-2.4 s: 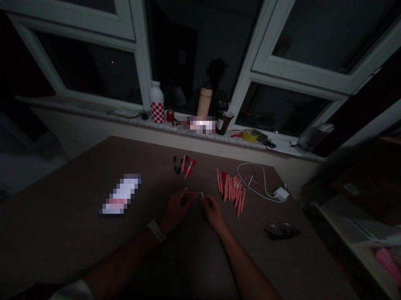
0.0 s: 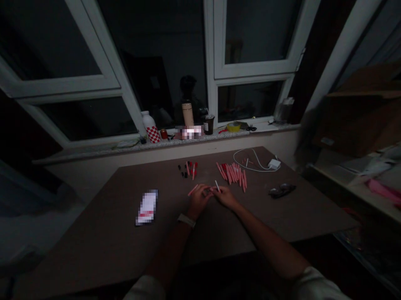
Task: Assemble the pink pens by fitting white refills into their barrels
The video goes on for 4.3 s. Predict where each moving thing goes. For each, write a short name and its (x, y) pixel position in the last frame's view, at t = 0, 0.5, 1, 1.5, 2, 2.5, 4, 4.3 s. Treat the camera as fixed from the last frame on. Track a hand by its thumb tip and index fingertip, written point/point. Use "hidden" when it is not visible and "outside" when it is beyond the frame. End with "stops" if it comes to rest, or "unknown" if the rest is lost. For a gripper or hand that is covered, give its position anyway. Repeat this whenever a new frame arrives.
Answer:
pink pen barrel: (193, 190) (193, 190) (193, 190) (193, 190) (193, 190) (194, 190) (215, 193) (216, 194)
short white pen insert: (217, 186) (217, 186) (219, 185) (221, 183) (214, 191) (216, 188) (227, 185) (225, 186)
thin reddish pen refill: (211, 190) (211, 190) (209, 188) (210, 188) (208, 190) (211, 188) (218, 186) (217, 186)
left hand: (213, 194)/(211, 188) (211, 192)/(213, 188) (209, 189)/(210, 188) (209, 189)/(209, 188) (210, 191)/(211, 189) (196, 186)/(193, 186) (216, 195)/(215, 188) (216, 196)/(217, 190)

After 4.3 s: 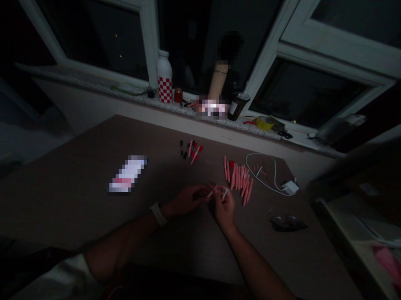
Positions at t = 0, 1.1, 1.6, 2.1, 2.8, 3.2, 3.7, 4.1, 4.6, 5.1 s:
pink pen barrel: (209, 194) (201, 185) (201, 192) (199, 191) (199, 183) (198, 182) (194, 176) (199, 182) (198, 181) (203, 191)
short white pen insert: (225, 193) (213, 187) (208, 195) (206, 196) (206, 193) (205, 190) (208, 189) (214, 189) (213, 189) (219, 189)
thin reddish pen refill: (216, 188) (208, 184) hidden hidden hidden hidden (203, 186) (207, 192) (207, 192) (210, 188)
left hand: (209, 200)/(213, 193) (203, 186)/(210, 182) (203, 193)/(209, 192) (205, 195)/(204, 193) (204, 188)/(202, 189) (203, 185)/(200, 186) (195, 176)/(191, 168) (201, 183)/(199, 174) (200, 183)/(199, 174) (204, 193)/(209, 188)
right hand: (215, 190)/(216, 188) (213, 191)/(208, 183) (209, 197)/(208, 182) (205, 201)/(203, 189) (205, 197)/(206, 184) (206, 196)/(200, 192) (207, 192)/(204, 194) (207, 191)/(204, 193) (207, 191)/(203, 193) (211, 189)/(209, 189)

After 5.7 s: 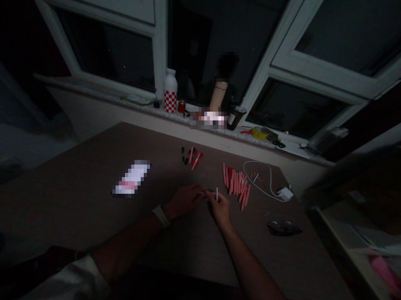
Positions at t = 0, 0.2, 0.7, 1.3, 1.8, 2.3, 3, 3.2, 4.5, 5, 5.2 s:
pink pen barrel: (200, 193) (199, 190) (196, 184) (199, 186) (199, 186) (199, 186) (200, 187) (201, 189) (204, 192) (200, 190) (201, 187)
short white pen insert: (217, 193) (217, 188) (211, 185) (212, 187) (213, 187) (213, 189) (213, 192) (216, 191) (217, 192) (212, 194) (212, 188)
thin reddish pen refill: (207, 192) (207, 188) (203, 184) (205, 186) (205, 187) (205, 188) (206, 189) (208, 188) (209, 191) (205, 189) hidden
left hand: (203, 195)/(208, 192) (201, 190)/(204, 189) (197, 186)/(199, 186) (198, 187)/(200, 187) (197, 187)/(200, 187) (197, 187)/(199, 187) (199, 186)/(200, 186) (200, 190)/(202, 189) (204, 195)/(205, 191) (202, 191)/(206, 188) (201, 188)/(205, 186)
right hand: (208, 192)/(207, 198) (208, 188)/(208, 189) (206, 186)/(206, 187) (207, 188)/(205, 188) (207, 188)/(205, 188) (207, 189)/(204, 188) (207, 192)/(204, 189) (210, 189)/(207, 190) (206, 191)/(208, 193) (207, 192)/(203, 189) (209, 190)/(205, 185)

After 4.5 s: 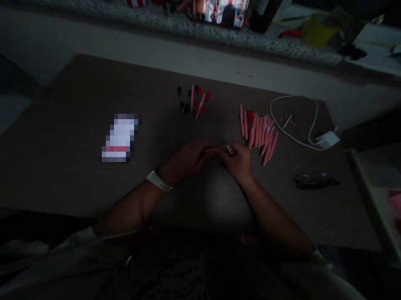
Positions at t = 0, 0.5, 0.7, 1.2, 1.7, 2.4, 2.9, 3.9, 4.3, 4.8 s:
pink pen barrel: (211, 150) (205, 148) (206, 144) (202, 149) (204, 150) (204, 155) (204, 147) stops
short white pen insert: (229, 149) (223, 152) (222, 144) (210, 149) (210, 149) hidden hidden hidden hidden hidden
left hand: (212, 155)/(213, 148) (209, 149)/(214, 145) (207, 146)/(212, 142) (206, 150)/(212, 146) (208, 152)/(212, 148) (207, 159)/(212, 151) (206, 149)/(207, 150) (206, 148)/(209, 146) (205, 147)/(208, 143) (204, 145)/(205, 149)
right hand: (214, 149)/(217, 150) (215, 150)/(209, 146) (219, 147)/(213, 140) (214, 148)/(209, 151) (214, 147)/(209, 145) (208, 150)/(201, 145) (212, 146)/(207, 151) stops

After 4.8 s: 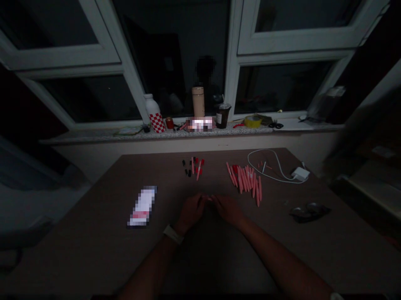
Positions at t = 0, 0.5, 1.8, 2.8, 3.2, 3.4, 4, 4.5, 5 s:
pink pen barrel: (208, 199) (208, 198) (208, 198) (205, 192) (208, 192) (208, 193) (207, 192) (209, 188) (182, 168)
right hand: (212, 199)/(211, 202) (212, 198)/(211, 202) (210, 200)/(209, 203) (214, 195)/(213, 202) (221, 187)/(220, 200) (221, 187)/(222, 201) (220, 189)/(221, 196) (224, 185)/(222, 191) (221, 187)/(220, 188)

